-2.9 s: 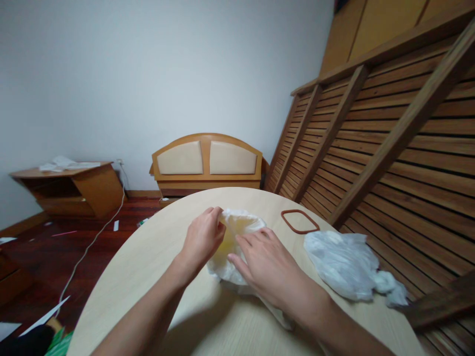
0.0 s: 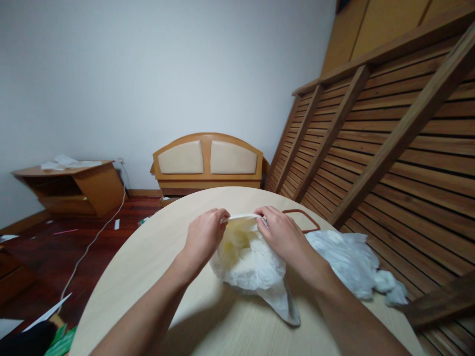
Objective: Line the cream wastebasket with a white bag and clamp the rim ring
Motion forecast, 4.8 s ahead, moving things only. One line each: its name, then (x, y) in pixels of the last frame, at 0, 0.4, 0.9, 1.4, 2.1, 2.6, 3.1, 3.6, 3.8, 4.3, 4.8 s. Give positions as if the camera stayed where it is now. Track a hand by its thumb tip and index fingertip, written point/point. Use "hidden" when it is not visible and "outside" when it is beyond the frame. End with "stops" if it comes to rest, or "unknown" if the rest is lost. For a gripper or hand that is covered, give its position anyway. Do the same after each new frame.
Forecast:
white plastic liner bag: (251, 265) (251, 265) (250, 264) (251, 269) (250, 256) (240, 254) (239, 259) (236, 265) (230, 260) (228, 262) (230, 264)
cream wastebasket: (240, 247) (240, 249) (239, 246) (239, 255) (237, 246) (239, 244) (238, 250) (234, 254) stops
left hand: (224, 224)/(228, 222) (231, 222)/(234, 222) (227, 219)/(229, 220) (238, 224)/(239, 213) (225, 213)/(227, 213) (221, 214)/(221, 216) (229, 222)/(226, 209) (233, 221)/(235, 216) (228, 215)/(229, 213) (225, 213)/(226, 212) (228, 216)/(229, 214)
right hand: (258, 218)/(252, 216) (256, 216)/(247, 214) (256, 222)/(252, 215) (248, 221)/(239, 214) (265, 220)/(261, 222) (258, 222)/(256, 217) (259, 223)/(246, 214) (247, 224)/(245, 216) (249, 225)/(250, 222) (254, 228)/(255, 227) (250, 229)/(252, 227)

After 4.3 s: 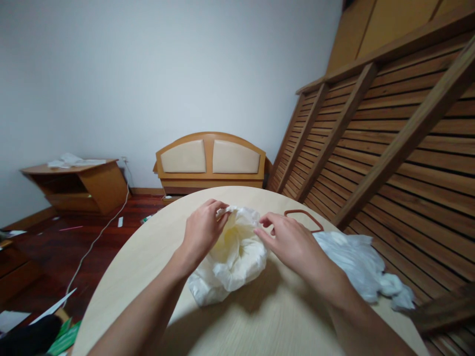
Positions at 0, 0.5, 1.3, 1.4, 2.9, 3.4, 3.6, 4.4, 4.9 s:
white plastic liner bag: (230, 261) (232, 264) (233, 265) (233, 265) (242, 269) (234, 278) (225, 271) (238, 278) (239, 277)
cream wastebasket: (235, 247) (236, 250) (236, 250) (236, 250) (242, 249) (241, 246) (247, 241) (242, 259) (241, 257)
left hand: (228, 212)/(228, 211) (231, 216)/(232, 214) (232, 217)/(234, 215) (232, 217)/(232, 215) (236, 222)/(236, 221) (235, 222)/(236, 219) (237, 223)/(235, 219) (249, 236)/(249, 226) (244, 230)/(243, 221)
right hand: (257, 227)/(258, 226) (253, 228)/(255, 226) (256, 231)/(255, 233) (255, 233)/(256, 232) (259, 218)/(250, 209) (230, 256)/(250, 264) (226, 278)/(233, 266) (253, 261)/(245, 262) (244, 249)/(243, 261)

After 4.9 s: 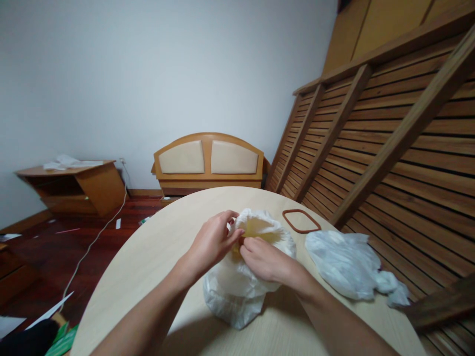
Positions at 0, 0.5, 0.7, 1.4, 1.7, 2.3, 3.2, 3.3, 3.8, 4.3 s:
white plastic liner bag: (237, 277) (226, 281) (224, 281) (235, 276) (242, 272) (245, 275) (244, 279) stops
cream wastebasket: (239, 257) (245, 240) (245, 235) (232, 249) (242, 249) (245, 253) (245, 257) (243, 257) (243, 259) (243, 255)
left hand: (241, 230)/(241, 221) (234, 223)/(231, 218) (233, 222)/(230, 217) (225, 228)/(229, 223) (231, 226)/(235, 220) (237, 230)/(241, 226) (239, 234)/(236, 207) (234, 233)/(235, 208) (238, 232)/(241, 211) (232, 221)/(235, 220)
right hand: (242, 249)/(242, 261) (224, 257)/(232, 261) (222, 253)/(230, 255) (235, 244)/(238, 243) (261, 220)/(260, 217) (261, 224)/(258, 221) (261, 223)/(258, 228) (260, 224)/(257, 230) (257, 227)/(253, 230) (258, 227)/(259, 210)

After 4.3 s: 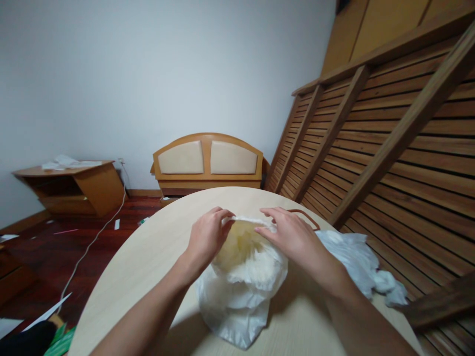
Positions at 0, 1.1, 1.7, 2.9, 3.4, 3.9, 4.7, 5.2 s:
cream wastebasket: (242, 255) (238, 252) (239, 259) (234, 261) (241, 257) (239, 261) (241, 260) (234, 258)
left hand: (231, 221)/(234, 221) (230, 217)/(232, 216) (239, 225)/(240, 208) (234, 222)/(237, 214) (233, 219)/(235, 220) (235, 224)/(238, 221) stops
right hand: (257, 227)/(258, 211) (255, 224)/(247, 215) (254, 226)/(242, 208) (249, 222)/(243, 222) (258, 222)/(253, 217) (252, 223)/(246, 220) (255, 225)/(250, 223) (243, 256)/(242, 263)

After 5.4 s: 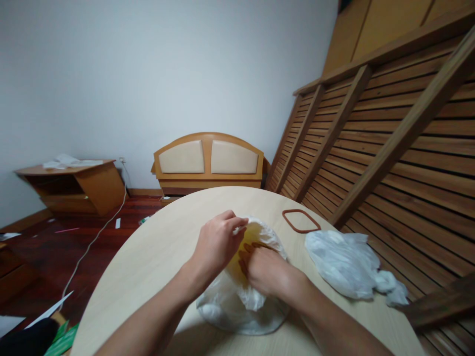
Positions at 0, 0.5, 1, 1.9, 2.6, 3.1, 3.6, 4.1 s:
white plastic liner bag: (237, 287) (238, 288) (231, 281) (241, 272) (245, 283) (241, 285) (237, 289) (248, 294)
cream wastebasket: (237, 265) (236, 264) (237, 242) (239, 248) (242, 257) (238, 263) (234, 266) (245, 263)
left hand: (242, 228)/(248, 225) (240, 226)/(247, 222) (232, 218)/(236, 215) (228, 213)/(230, 212) (234, 217)/(237, 216) (233, 220)/(232, 224) (238, 218)/(230, 208) (243, 269)/(224, 225)
right hand: (246, 268)/(241, 271) (244, 257)/(238, 259) (232, 261)/(235, 268) (255, 220)/(254, 210) (248, 225)/(247, 226) (247, 222)/(245, 233) (240, 275)/(233, 242) (262, 265)/(263, 225)

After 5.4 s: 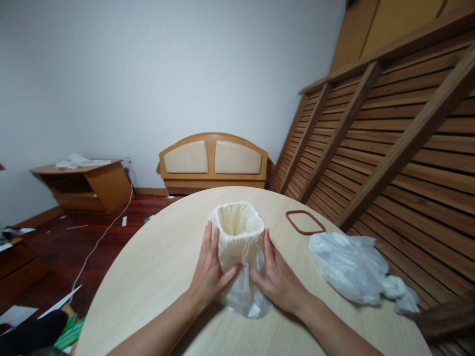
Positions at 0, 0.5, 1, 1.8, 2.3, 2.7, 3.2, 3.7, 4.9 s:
brown rim ring: (306, 222) (306, 222) (306, 222) (306, 222) (306, 222) (306, 222) (306, 222) (306, 222) (262, 220)
left hand: (234, 262)/(216, 228) (238, 268)/(212, 233) (231, 267)/(205, 227) (230, 277)/(206, 229) (229, 261)/(202, 224) (224, 256)/(225, 233) (222, 256)/(228, 234) (222, 256)/(228, 234) (214, 259)/(215, 243)
right hand: (251, 267)/(267, 230) (254, 261)/(262, 242) (264, 257)/(268, 232) (264, 288)/(253, 249) (262, 283)/(259, 234) (259, 281)/(257, 232) (276, 241)/(269, 228) (286, 238)/(292, 226) (279, 255)/(271, 250)

